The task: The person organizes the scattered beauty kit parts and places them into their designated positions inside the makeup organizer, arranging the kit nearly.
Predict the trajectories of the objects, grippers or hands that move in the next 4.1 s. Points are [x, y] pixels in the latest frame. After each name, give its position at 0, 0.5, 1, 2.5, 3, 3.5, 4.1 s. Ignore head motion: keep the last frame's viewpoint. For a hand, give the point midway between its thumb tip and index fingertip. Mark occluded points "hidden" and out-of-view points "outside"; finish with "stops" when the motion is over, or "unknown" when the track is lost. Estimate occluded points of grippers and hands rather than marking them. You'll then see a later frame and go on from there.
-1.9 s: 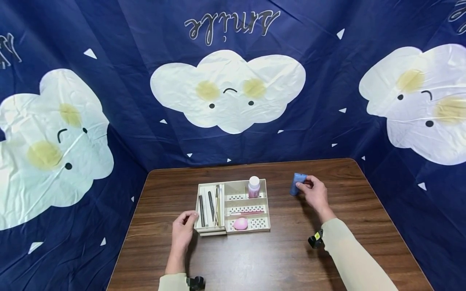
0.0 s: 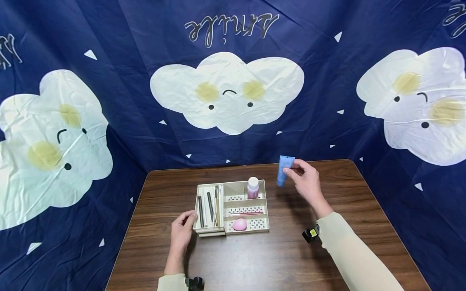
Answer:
blue cosmetic tube: [284, 170] [274, 164] [259, 161] [232, 181] [230, 185] [229, 188] [229, 189]
right hand: [281, 168] [270, 161] [255, 159] [227, 178] [224, 182] [224, 185] [224, 188]

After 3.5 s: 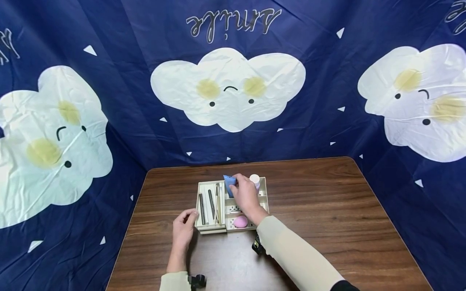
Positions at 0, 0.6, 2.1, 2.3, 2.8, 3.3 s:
right hand: [225, 182] [225, 185] [227, 187] [227, 186] [229, 183] [240, 181]

